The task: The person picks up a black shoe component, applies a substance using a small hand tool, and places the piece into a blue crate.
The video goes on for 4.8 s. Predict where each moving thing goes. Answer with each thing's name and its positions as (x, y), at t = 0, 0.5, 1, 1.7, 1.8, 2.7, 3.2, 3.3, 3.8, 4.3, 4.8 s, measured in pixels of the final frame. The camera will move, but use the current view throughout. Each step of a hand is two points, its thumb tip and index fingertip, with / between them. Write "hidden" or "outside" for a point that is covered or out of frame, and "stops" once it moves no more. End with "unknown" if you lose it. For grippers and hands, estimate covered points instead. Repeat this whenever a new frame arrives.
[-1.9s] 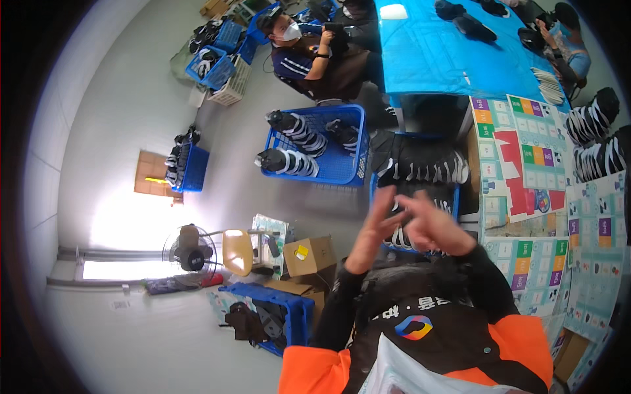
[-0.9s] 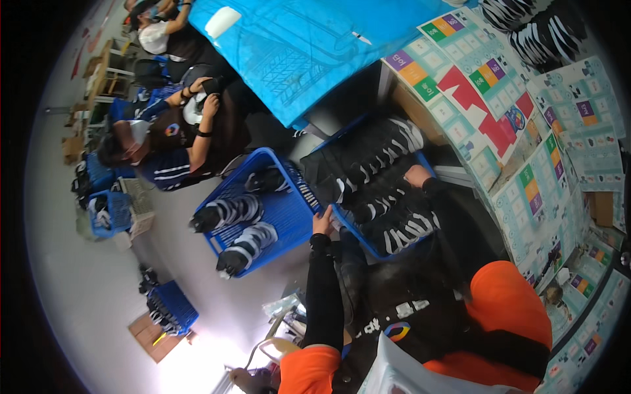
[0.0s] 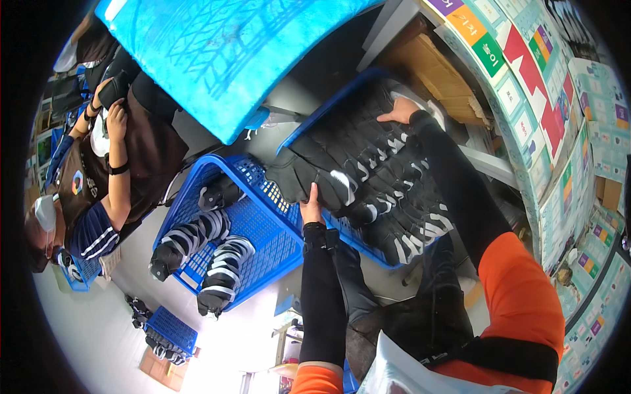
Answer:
stack of black shoe uppers: (350, 148) (354, 152) (568, 165) (570, 123) (571, 125) (568, 113) stops
black shoe upper with grey lining: hidden hidden hidden hidden hidden (537, 134) (525, 165) (523, 181) (493, 291) (563, 288) (553, 269)
left hand: (313, 187)/(309, 191) (324, 195)/(319, 188) (583, 167)/(585, 95) (581, 93)/(590, 74) (583, 94)/(594, 77) (538, 154)/(535, 144) (520, 169)/(523, 163) (518, 186)/(515, 181) (483, 306)/(485, 287) (536, 311)/(533, 310) (546, 270)/(553, 257)
right hand: (379, 119)/(393, 106) (399, 150)/(398, 137) (507, 239)/(506, 212) (517, 183)/(505, 171) (518, 181)/(506, 168) (562, 189)/(575, 165) (559, 184)/(571, 161) (556, 184)/(568, 161) (561, 250)/(580, 216) (564, 290)/(581, 275) (560, 268)/(566, 258)

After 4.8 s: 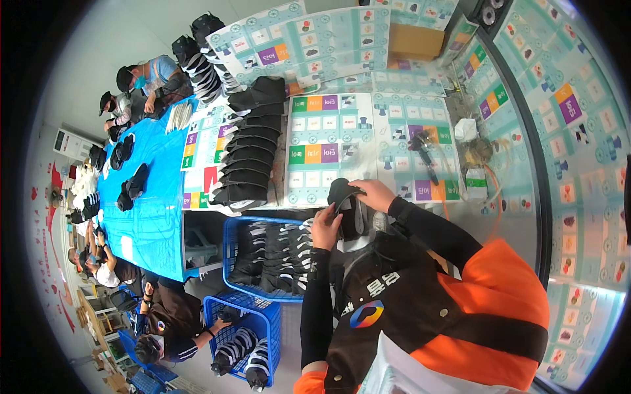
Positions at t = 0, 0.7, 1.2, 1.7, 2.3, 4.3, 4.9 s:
black shoe upper with grey lining: (347, 207) (358, 202) (355, 204) (335, 169) (342, 144) (346, 143) (352, 138)
spray gun with hose: (423, 151) (423, 151) (423, 151) (423, 151) (417, 144) (372, 150) (376, 140)
left hand: (340, 216)/(331, 204) (348, 194)/(343, 186) (336, 184)/(343, 184) (319, 184)/(299, 167) (342, 125)/(340, 124) (346, 124)/(340, 121) (355, 115)/(350, 112)
right hand: (358, 195)/(351, 184) (367, 177)/(364, 172) (361, 174)/(359, 176) (375, 141)/(371, 134) (419, 156)/(423, 142) (377, 155)/(375, 157) (381, 149)/(380, 148)

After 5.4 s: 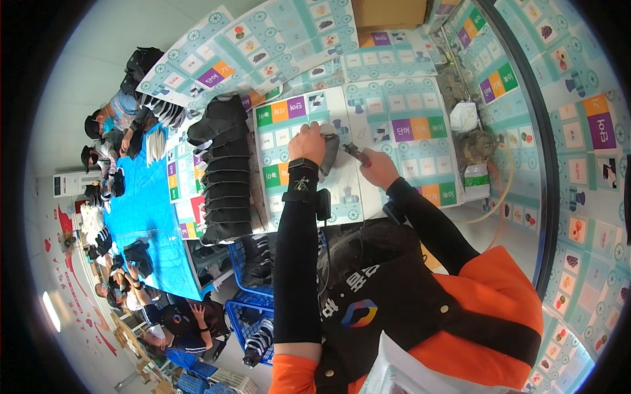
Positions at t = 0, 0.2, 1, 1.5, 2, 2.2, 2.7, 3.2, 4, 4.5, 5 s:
black shoe upper with grey lining: (327, 150) (327, 150) (151, 211) (163, 281) stops
black shoe upper with grey lining: hidden hidden (221, 234) (216, 237) (278, 224) (301, 229) (312, 223) (315, 219) (292, 177) (315, 156) (315, 156)
spray gun with hose: (357, 154) (354, 165) (399, 144) (399, 150) (399, 150) (399, 150) (399, 150) (399, 150) (399, 150) (399, 138) (342, 165)
left hand: (322, 135)/(315, 131) (321, 135)/(314, 132) (180, 254)/(175, 254) (226, 240)/(222, 234) (279, 223)/(265, 213) (297, 219)/(293, 213) (303, 213)/(301, 212) (295, 199)/(305, 198) (269, 176)/(260, 173) (314, 150)/(302, 155) (311, 147)/(301, 155)
right hand: (364, 165)/(364, 161) (361, 173)/(361, 170) (407, 145)/(404, 136) (360, 175)/(357, 169) (284, 207)/(281, 197) (296, 208)/(299, 203) (318, 203)/(321, 200) (316, 193)/(316, 188) (354, 165)/(355, 146) (398, 145)/(404, 138) (350, 170)/(352, 171)

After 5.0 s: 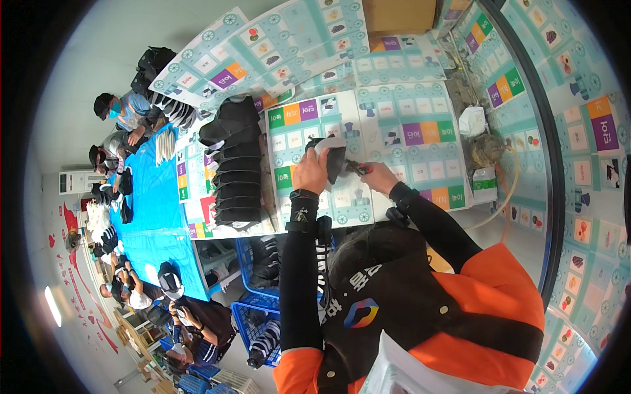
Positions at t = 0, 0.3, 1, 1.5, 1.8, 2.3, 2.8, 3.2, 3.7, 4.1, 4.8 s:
black shoe upper with grey lining: (329, 159) (330, 161) (324, 166) (327, 162) (330, 157) (333, 155) (243, 197) (143, 203) stops
black shoe upper with grey lining: hidden hidden hidden hidden hidden hidden hidden (239, 218) (254, 238) (266, 228) (283, 249)
spray gun with hose: (355, 168) (356, 167) (348, 172) (353, 177) (355, 167) (360, 169) (420, 140) (404, 145) (402, 155) stops
left hand: (325, 150)/(314, 158) (323, 155)/(312, 161) (314, 165)/(304, 165) (317, 157)/(308, 164) (319, 143)/(310, 153) (322, 141)/(313, 151) (210, 244)/(210, 241) (229, 228)/(219, 216) (239, 236)/(234, 229) (267, 244)/(260, 232) (274, 259)/(266, 246)
right hand: (362, 174)/(364, 174) (363, 174)/(363, 173) (357, 180)/(354, 175) (361, 183)/(358, 181) (365, 172)/(362, 167) (369, 175)/(369, 173) (418, 150)/(417, 139) (409, 156)/(405, 148) (353, 184)/(352, 181) (322, 206)/(320, 204) (288, 223)/(282, 203)

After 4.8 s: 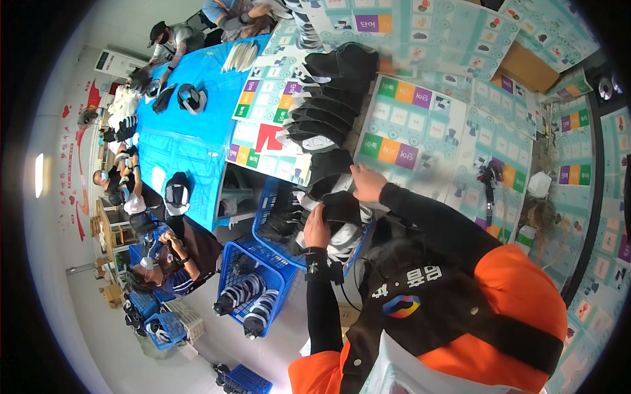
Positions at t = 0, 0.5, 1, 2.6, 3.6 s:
black shoe upper with grey lining: (340, 215) (385, 208) (389, 212) (432, 154) (433, 156)
spray gun with hose: (489, 181) (489, 181) (489, 181) (495, 175) (460, 174)
left hand: (324, 221)/(322, 204) (373, 211)/(365, 197) (369, 199)/(369, 201) (425, 151)/(419, 139) (433, 149)/(418, 140)
right hand: (355, 191)/(358, 168) (397, 200)/(399, 192) (398, 191)/(400, 190) (487, 178)/(493, 171) (447, 180)/(443, 180)

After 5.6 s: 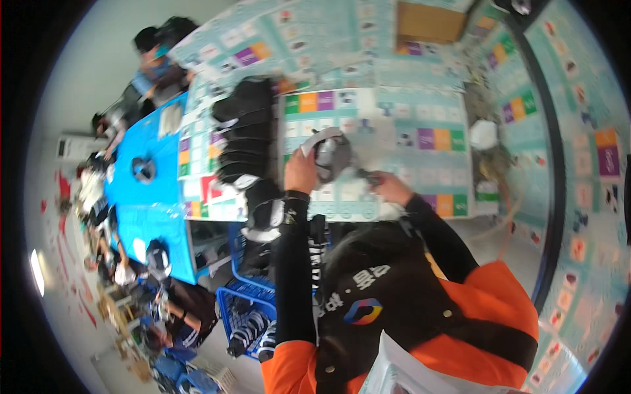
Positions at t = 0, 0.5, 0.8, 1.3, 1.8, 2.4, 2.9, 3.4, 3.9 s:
black shoe upper with grey lining: (330, 155) (139, 159) (146, 135) stops
black shoe upper with grey lining: (264, 209) (264, 209) (275, 196) (331, 201) (342, 199) (339, 198) (333, 165) (356, 150) (359, 149)
spray gun with hose: (369, 178) (445, 145) (438, 148) (436, 162) (436, 162) (436, 162) (436, 162) (437, 152) (385, 171)
left hand: (318, 147)/(310, 147) (211, 218)/(203, 213) (270, 201)/(260, 191) (314, 211)/(304, 201) (321, 202)/(321, 198) (310, 181)/(319, 179) (300, 184)/(294, 171) (345, 151)/(340, 147) (350, 148)/(345, 143)
right hand: (379, 185)/(377, 177) (441, 154)/(445, 148) (431, 157)/(434, 145) (333, 192)/(330, 181) (344, 185)/(342, 180) (338, 170)/(334, 163) (373, 149)/(371, 139) (432, 165)/(441, 154) (385, 180)/(384, 180)

